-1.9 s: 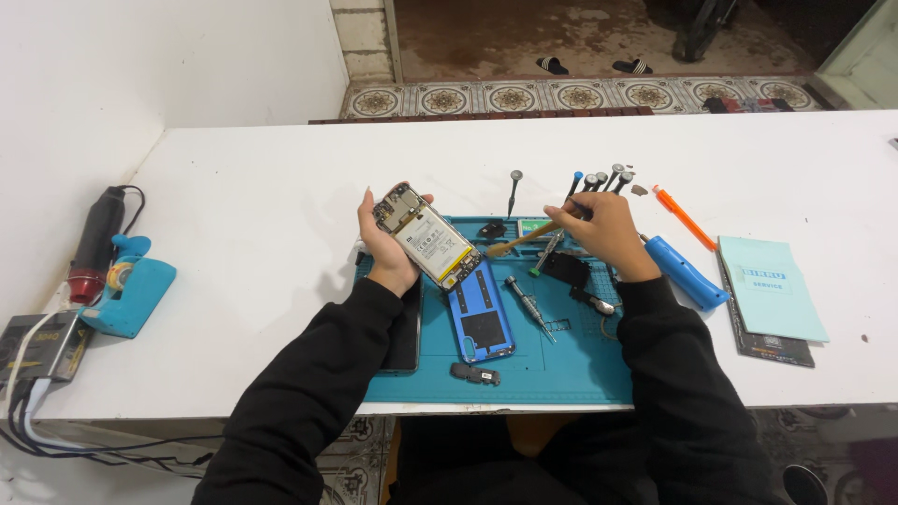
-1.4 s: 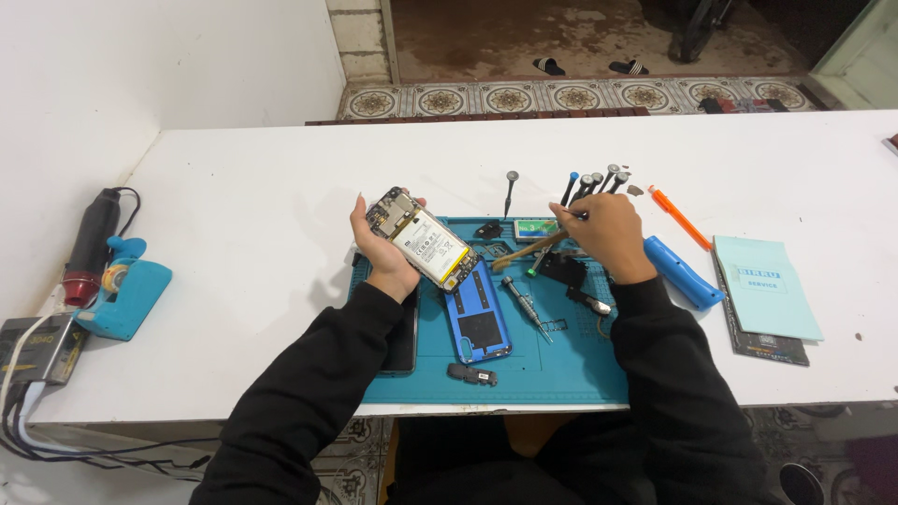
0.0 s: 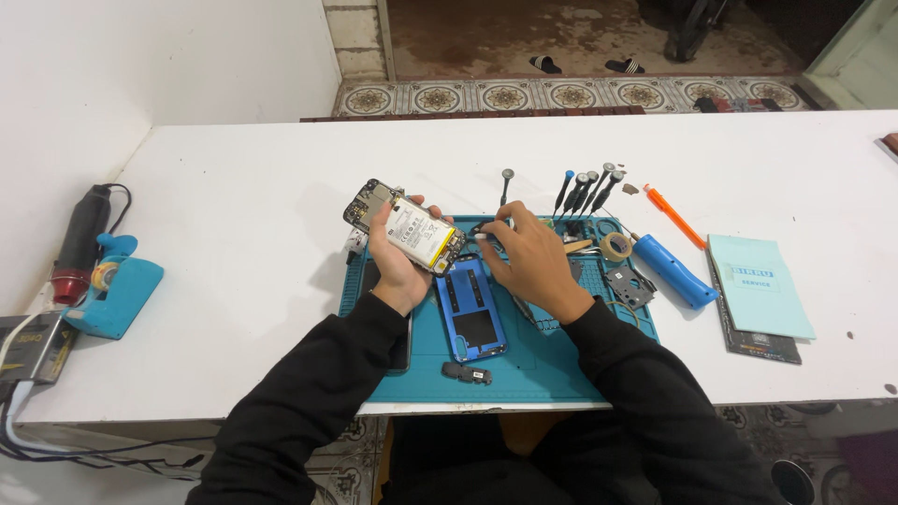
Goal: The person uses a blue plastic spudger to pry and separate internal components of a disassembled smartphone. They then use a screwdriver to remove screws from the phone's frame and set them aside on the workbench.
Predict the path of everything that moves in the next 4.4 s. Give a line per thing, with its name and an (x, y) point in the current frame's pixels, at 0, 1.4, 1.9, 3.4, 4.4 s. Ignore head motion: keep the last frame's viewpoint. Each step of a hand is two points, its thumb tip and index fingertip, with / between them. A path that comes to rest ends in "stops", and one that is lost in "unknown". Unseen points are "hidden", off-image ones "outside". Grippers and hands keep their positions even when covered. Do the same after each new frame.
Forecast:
left hand: (384, 206)/(420, 201) (386, 209)/(414, 200) (394, 209)/(422, 199) (408, 206)/(425, 200) (417, 206)/(431, 201)
right hand: (480, 244)/(487, 231) (474, 250)/(479, 237) (476, 251)/(481, 236) (479, 239)/(491, 243) (490, 245)/(462, 219)

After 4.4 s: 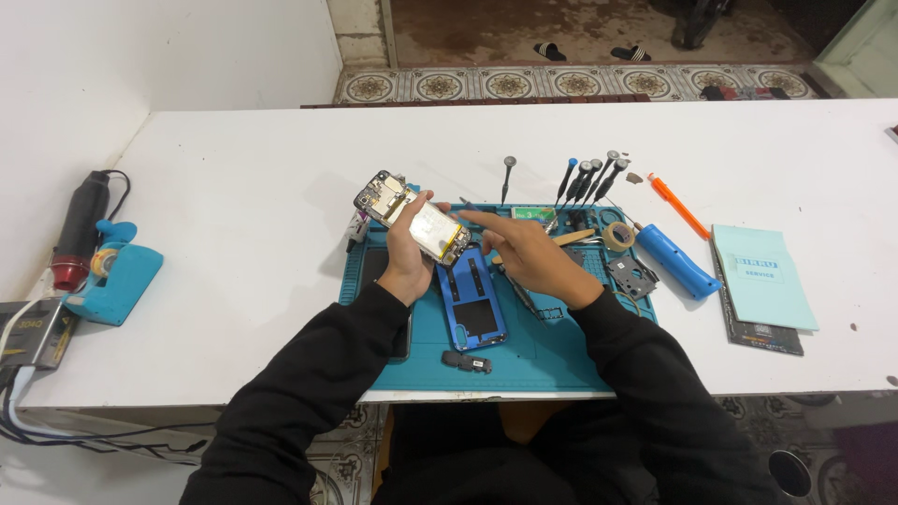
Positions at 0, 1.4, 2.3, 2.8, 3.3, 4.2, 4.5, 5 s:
opened smartphone with exposed battery: (413, 217) (401, 220) (396, 217) (394, 217) (398, 215) stops
left hand: (419, 197)/(432, 192) (401, 199)/(416, 193) (392, 199)/(409, 193) (388, 196)/(409, 191) (394, 194)/(414, 189) (396, 196)/(421, 190) stops
right hand: (491, 237)/(463, 210) (486, 237)/(486, 242) (486, 237)/(486, 241) (488, 234)/(487, 237) (480, 242)/(478, 236) stops

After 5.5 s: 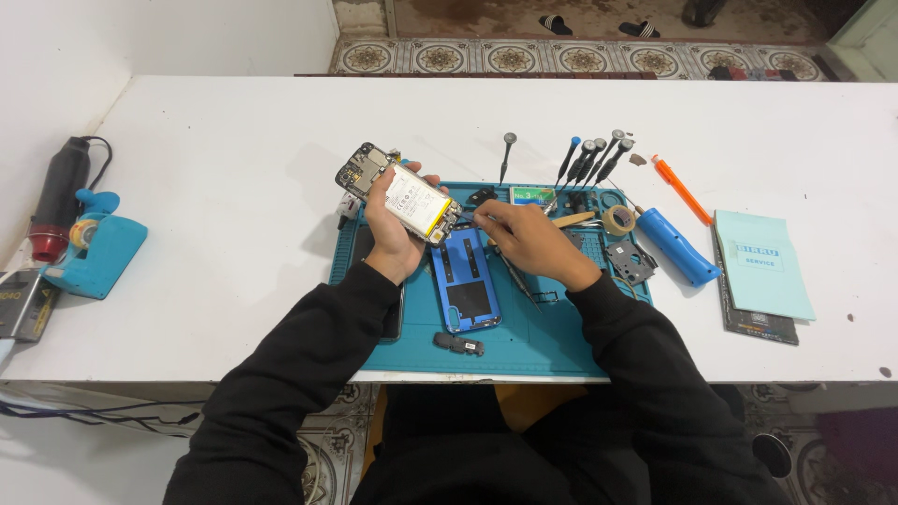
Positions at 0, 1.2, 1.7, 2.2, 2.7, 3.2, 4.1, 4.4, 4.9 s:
opened smartphone with exposed battery: (398, 194) (406, 194) (416, 187) stops
wooden-handled brush: (563, 220) (563, 220) (563, 220) (563, 220) (563, 220) (563, 220) (531, 226) (517, 216) (511, 225)
blue spudger: (473, 219) (473, 218) (484, 204) (482, 207) (483, 203) (486, 200) (523, 214) (515, 206) (505, 214)
left hand: (386, 170)/(418, 167) (406, 171)/(428, 166) (457, 198)/(438, 162) (455, 198)/(447, 185) (436, 185)/(431, 182) (452, 192)/(440, 179) (448, 195)/(426, 181) (448, 197)/(428, 182) (454, 204)/(425, 178)
right hand: (477, 222)/(475, 223) (477, 221)/(476, 222) (488, 210)/(487, 209) (485, 215)/(488, 218) (488, 210)/(488, 202) (491, 206)/(487, 198) (512, 227)/(520, 220) (497, 213)/(498, 206) (489, 221)/(495, 221)

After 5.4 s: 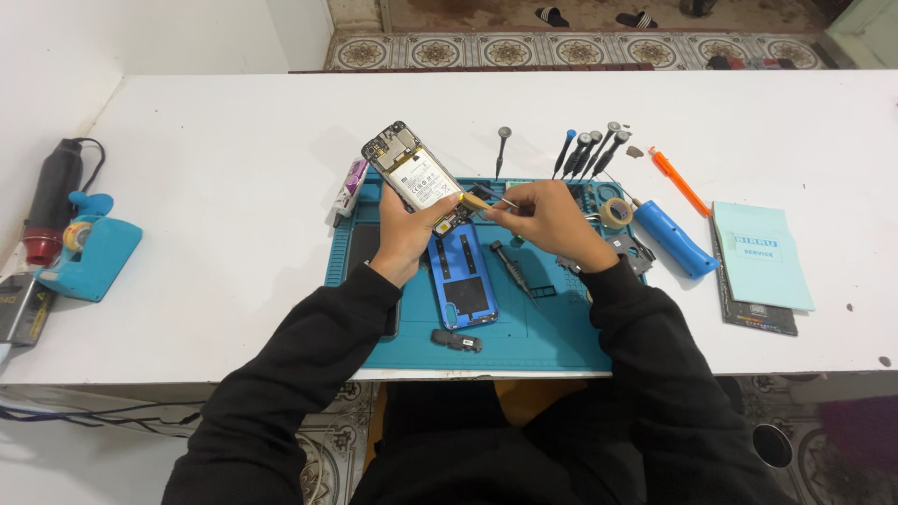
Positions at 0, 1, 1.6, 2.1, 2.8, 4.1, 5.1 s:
opened smartphone with exposed battery: (415, 177) (419, 180) (420, 180) (441, 183) (458, 202) (447, 205) (412, 190)
wooden-handled brush: (511, 217) (511, 219) (510, 218) (514, 209) (511, 187) (501, 200) (513, 227)
blue spudger: (501, 199) (503, 207) (497, 207) (508, 197) (511, 181) (498, 192) (505, 220)
left hand: (454, 200)/(424, 174) (453, 200)/(426, 175) (453, 199)/(426, 175) (456, 194)/(447, 173) (446, 195)/(476, 186) (428, 186)/(473, 193) (388, 169)/(425, 167)
right hand: (490, 217)/(498, 220) (489, 215)/(501, 221) (485, 214)/(501, 219) (491, 200)/(501, 202) (500, 185)/(499, 178) (489, 197)/(488, 190) (494, 229)/(500, 219)

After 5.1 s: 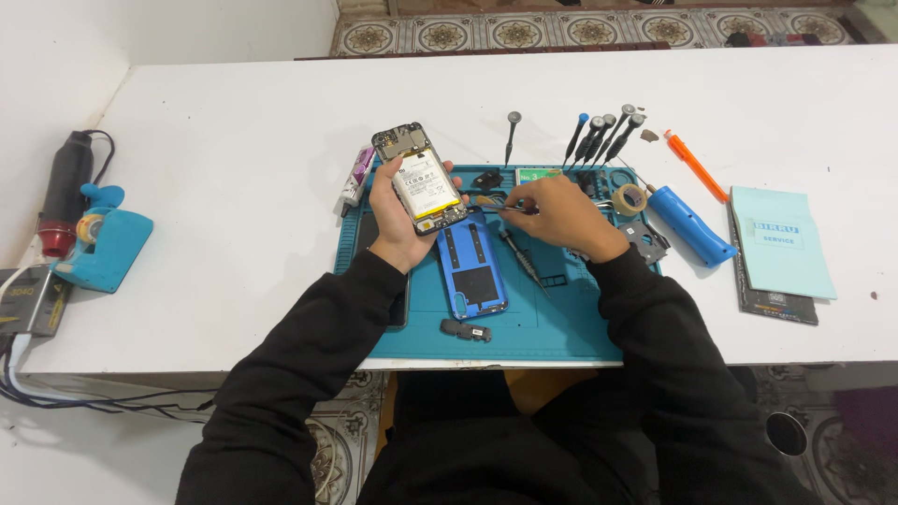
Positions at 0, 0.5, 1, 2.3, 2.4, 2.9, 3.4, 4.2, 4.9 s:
opened smartphone with exposed battery: (420, 178) (429, 182) (428, 181) (433, 178) stops
blue spudger: (514, 208) (481, 222) (480, 220) (481, 227) (481, 228) (475, 224) (476, 204) (471, 218) (473, 209)
left hand: (395, 157)/(433, 154) (423, 167)/(453, 164) (428, 167)/(460, 169) (429, 169)/(457, 159) (429, 169)/(457, 160) (426, 163)/(456, 158) (433, 163)/(472, 167) (422, 161)/(454, 162) (422, 163)/(467, 167)
right hand: (503, 217)/(509, 207) (469, 241)/(461, 207) (471, 233)/(465, 210) (480, 235)/(467, 211) (481, 236)/(471, 211) (483, 231)/(469, 208) (489, 210)/(476, 189) (478, 220)/(467, 202) (483, 213)/(472, 191)

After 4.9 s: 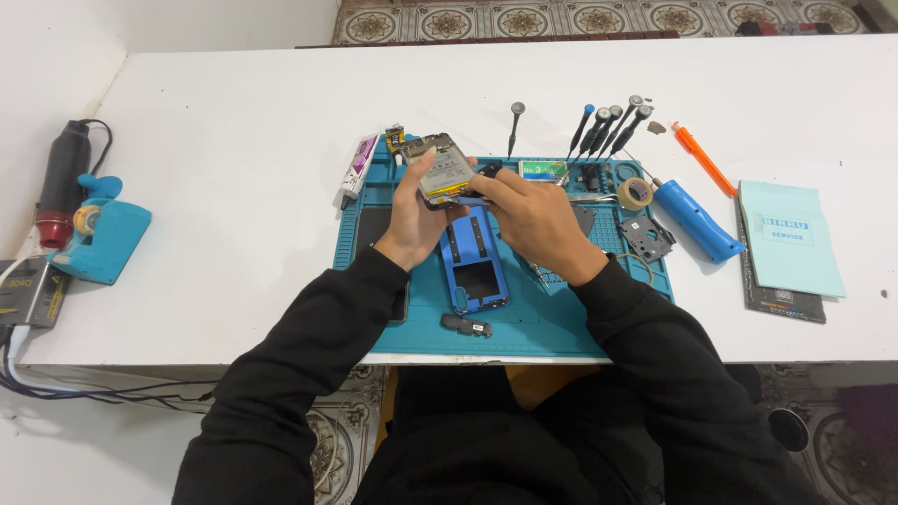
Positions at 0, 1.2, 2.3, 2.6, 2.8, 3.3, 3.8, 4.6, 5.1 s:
opened smartphone with exposed battery: (441, 170) (455, 182) (463, 194) (466, 201) (460, 190) (426, 171) (420, 169) (422, 167) (366, 141)
blue spudger: (476, 201) (507, 223) (512, 221) hidden hidden hidden hidden (503, 245) (544, 180)
left hand: (425, 153)/(470, 157) (419, 156)/(483, 167) (440, 181)/(485, 182) (472, 200)/(490, 212) (461, 181)/(481, 192) (418, 146)/(448, 161) (399, 140)/(443, 140) (386, 139)/(447, 134) (305, 129)/(382, 104)
right hand: (485, 204)/(475, 181) (464, 236)/(475, 148) (469, 231)/(473, 169) (477, 223)/(478, 177) (480, 211)/(479, 168) (492, 220)/(493, 179) (479, 262)/(525, 248) (508, 252)/(516, 245) (531, 186)/(564, 198)

